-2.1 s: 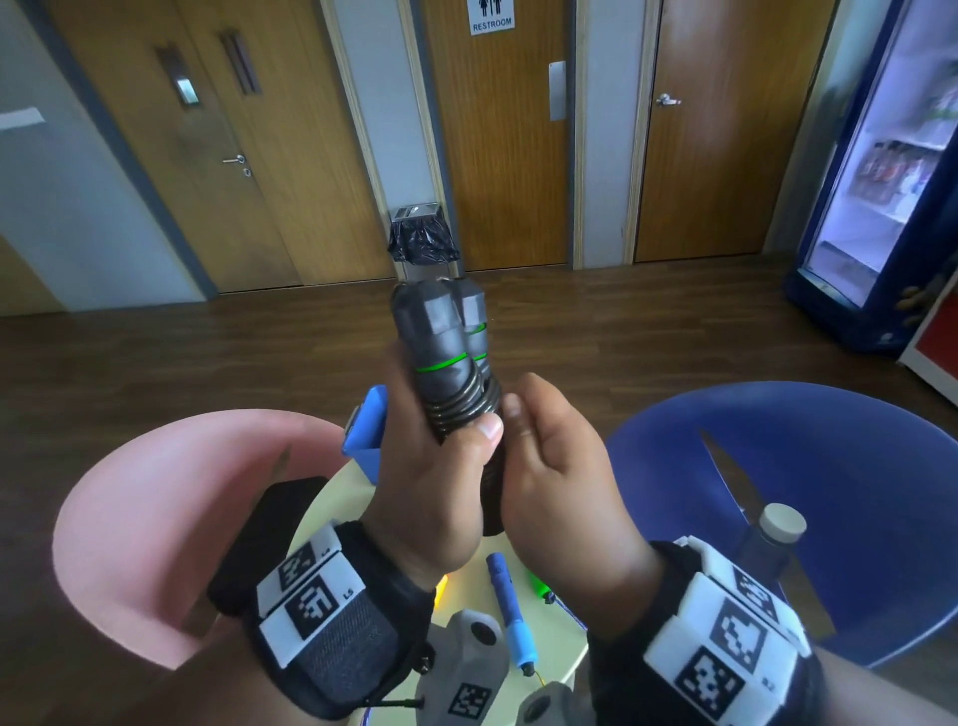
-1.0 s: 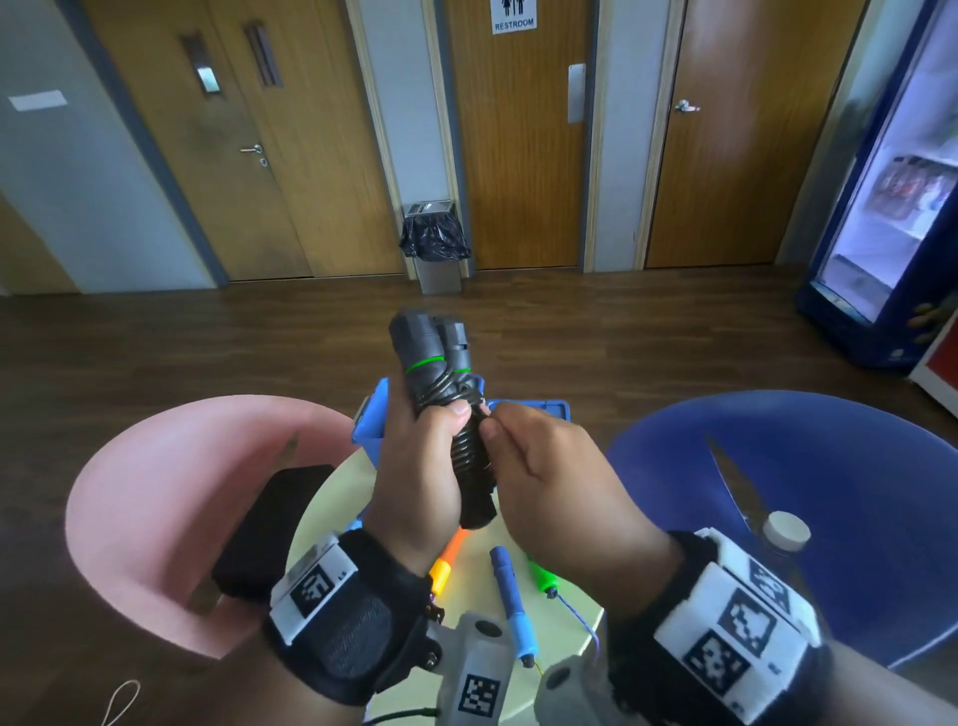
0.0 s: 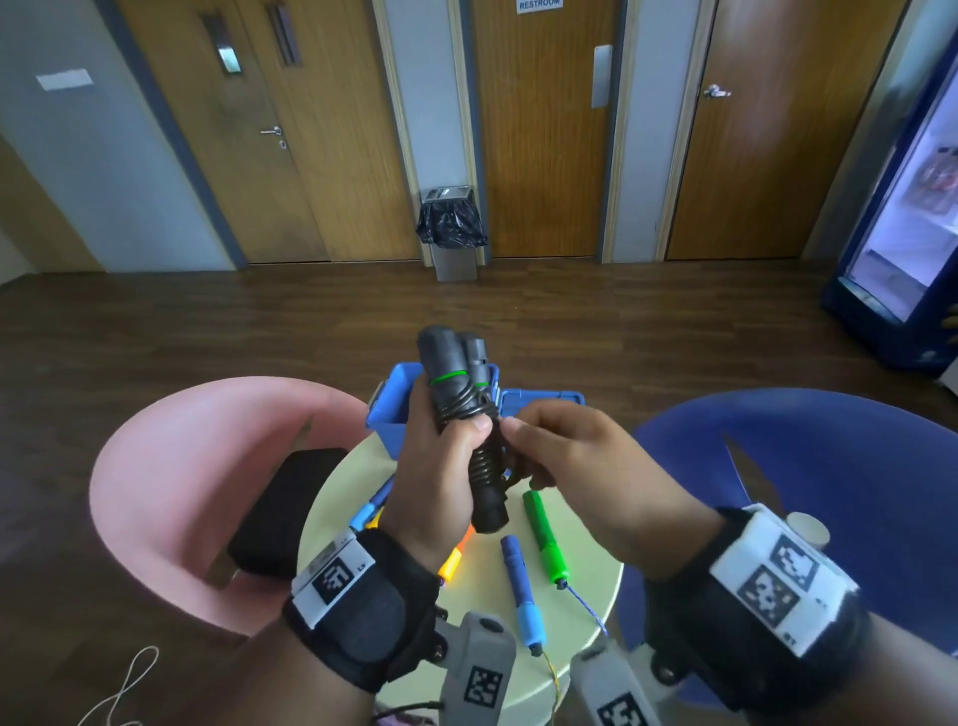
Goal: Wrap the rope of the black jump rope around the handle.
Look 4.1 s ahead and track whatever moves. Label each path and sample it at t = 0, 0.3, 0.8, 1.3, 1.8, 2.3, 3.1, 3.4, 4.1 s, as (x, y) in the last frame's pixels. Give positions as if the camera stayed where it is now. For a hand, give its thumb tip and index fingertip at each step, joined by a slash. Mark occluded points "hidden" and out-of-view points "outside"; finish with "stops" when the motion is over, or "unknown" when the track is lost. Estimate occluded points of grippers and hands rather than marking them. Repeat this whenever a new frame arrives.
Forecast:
black jump rope: (470, 416) (483, 423) (487, 419) (488, 434) (495, 443) (511, 438) (570, 438) (556, 445) (469, 444)
left hand: (488, 425)/(483, 391) (502, 442)/(497, 392) (504, 437)/(499, 380) (505, 425)/(514, 387) (500, 429)/(533, 387) (534, 420)/(550, 408) (584, 467)/(586, 401) (563, 461)/(555, 402) (483, 458)/(490, 433)
right hand: (504, 427)/(512, 457) (529, 449)/(534, 451) (515, 430)/(541, 447) (513, 417)/(528, 430) (519, 428)/(513, 391) (540, 410)/(568, 409) (578, 397)/(608, 401) (559, 393)/(586, 403) (476, 403)/(499, 407)

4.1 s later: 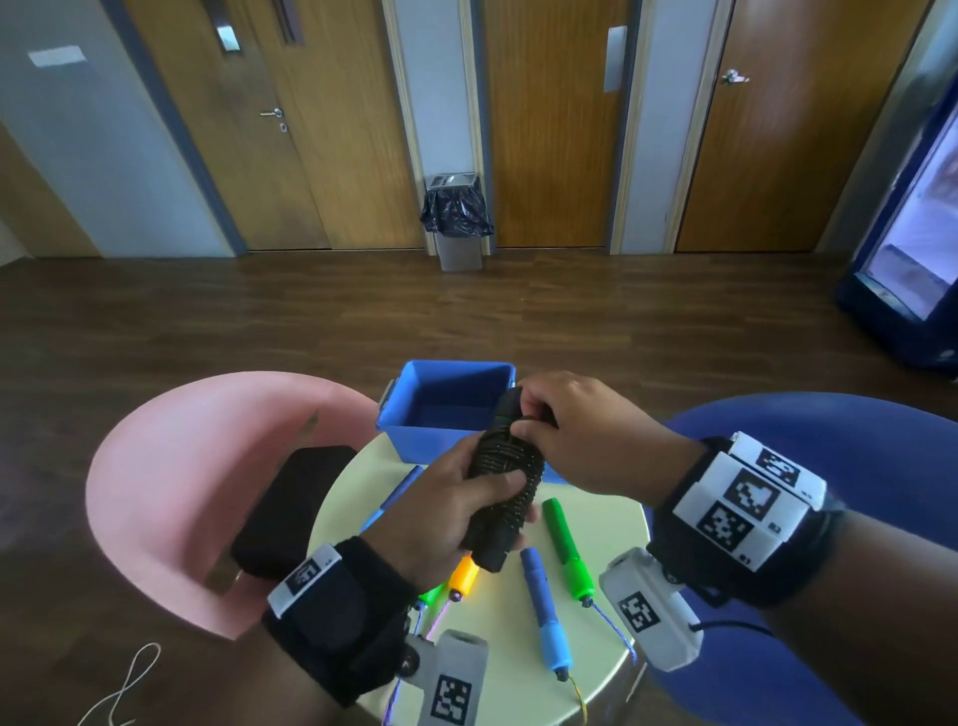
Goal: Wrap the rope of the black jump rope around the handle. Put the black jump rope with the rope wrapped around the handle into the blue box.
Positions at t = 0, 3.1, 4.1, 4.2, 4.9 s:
black jump rope: (504, 467) hidden (367, 393) (362, 395) hidden

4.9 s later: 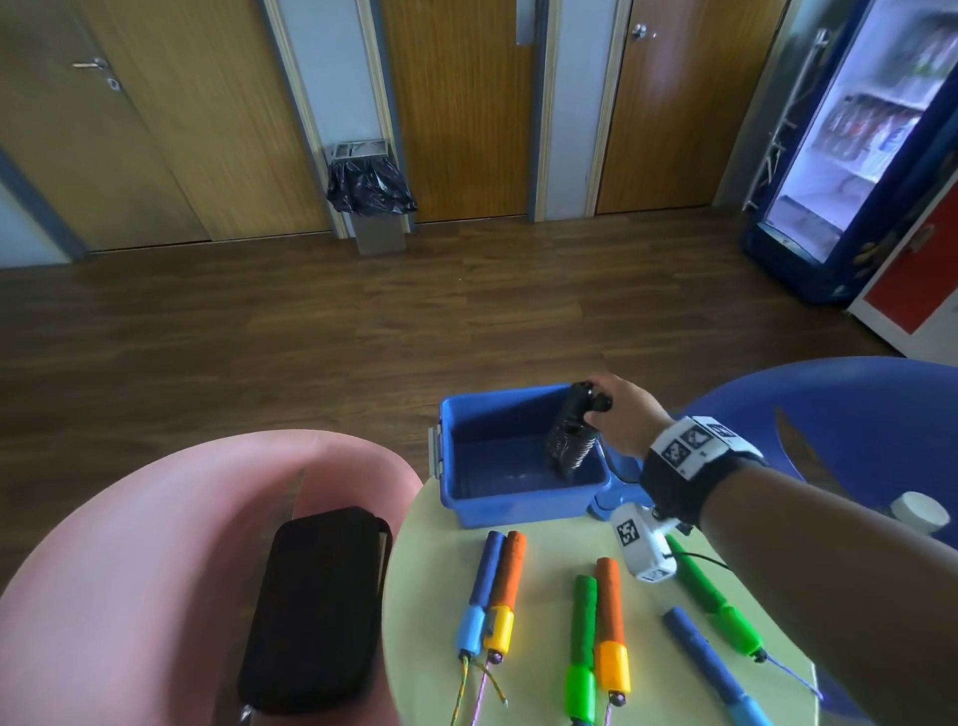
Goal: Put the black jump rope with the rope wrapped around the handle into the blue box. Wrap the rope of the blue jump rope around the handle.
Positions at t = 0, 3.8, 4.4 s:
blue jump rope with yellow cord: (716, 668) hidden outside

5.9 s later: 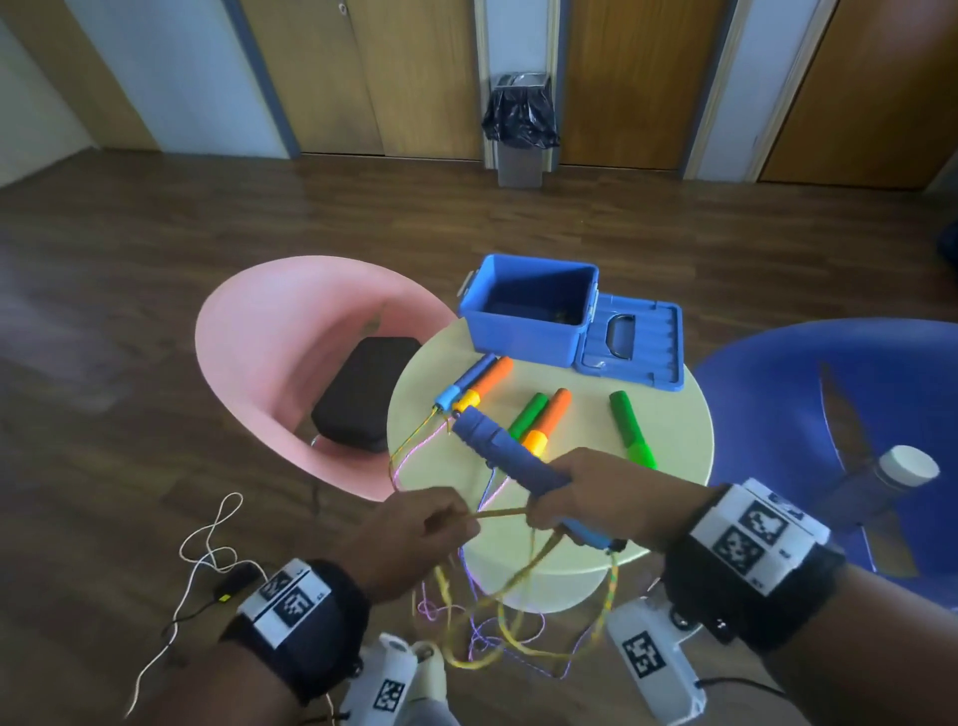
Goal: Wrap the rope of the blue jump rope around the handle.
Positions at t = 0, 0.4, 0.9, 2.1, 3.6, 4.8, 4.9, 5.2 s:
blue jump rope with yellow cord: (531, 476) (661, 371) (435, 428) (406, 403) (459, 323) hidden hidden (467, 396)
orange jump rope with pink cord: (485, 383) (485, 383) (485, 383) (485, 383) (485, 383) (485, 383) (485, 383) (501, 370)
left hand: (476, 526)/(457, 540) (330, 582)/(311, 623) (411, 477)/(401, 493) (352, 397)/(348, 434) (397, 359)/(396, 382) unknown
right hand: (535, 521)/(550, 525) (625, 405)/(627, 401) (415, 476)/(421, 469) (397, 465)/(382, 443) (424, 353)/(433, 356) unknown

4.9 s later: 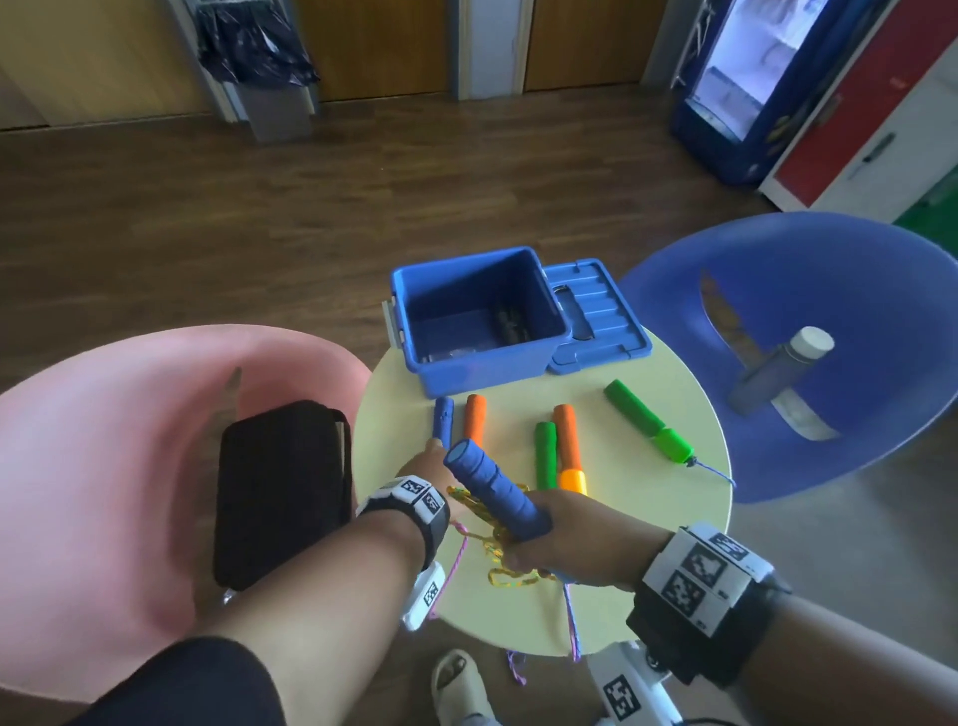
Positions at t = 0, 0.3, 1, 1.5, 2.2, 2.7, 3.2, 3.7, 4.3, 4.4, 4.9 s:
blue jump rope with yellow cord: hidden (520, 494) (536, 491) (535, 490) (523, 494) (537, 490) (535, 478) (534, 474) (529, 473) (528, 470) (549, 467)
orange jump rope with pink cord: (474, 419) (491, 417) (417, 436) (479, 459) (476, 453) (475, 445) (475, 435) (499, 503) (490, 467) stops

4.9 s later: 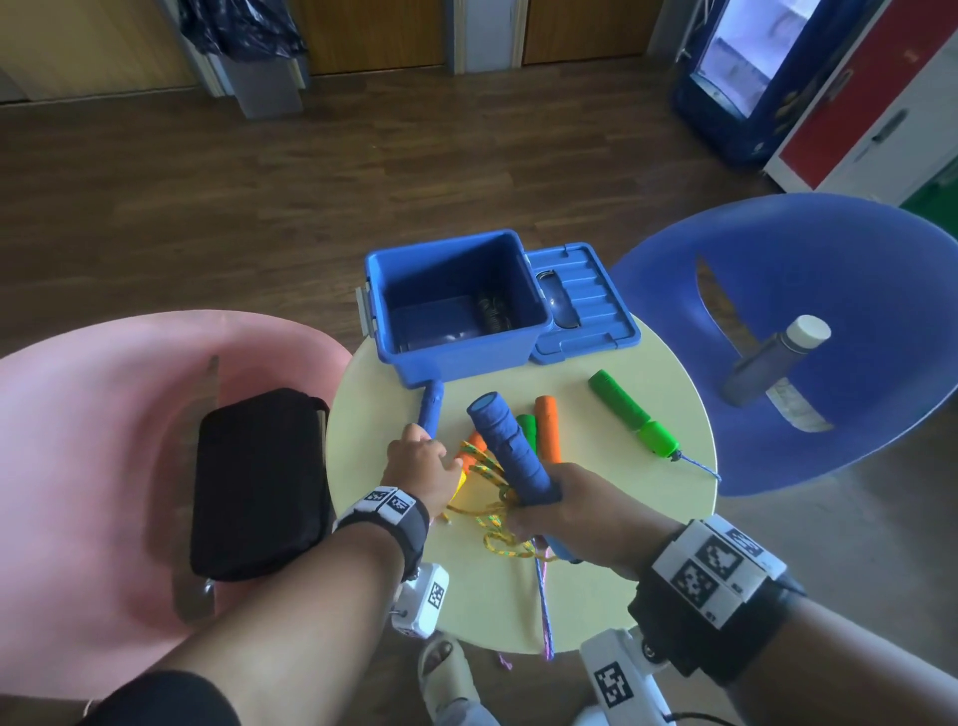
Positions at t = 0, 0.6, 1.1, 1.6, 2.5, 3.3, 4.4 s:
blue jump rope with yellow cord: (521, 464) (514, 525) (636, 670) (829, 615) outside outside outside
left hand: (441, 463)/(437, 456) (345, 519)/(350, 503) (479, 597)/(478, 561) (835, 678)/(811, 629) outside (910, 649)/(923, 602) outside
right hand: (510, 526)/(526, 523) (513, 591)/(527, 589) outside/(609, 717) (822, 647)/(795, 675) outside/(919, 600) outside outside

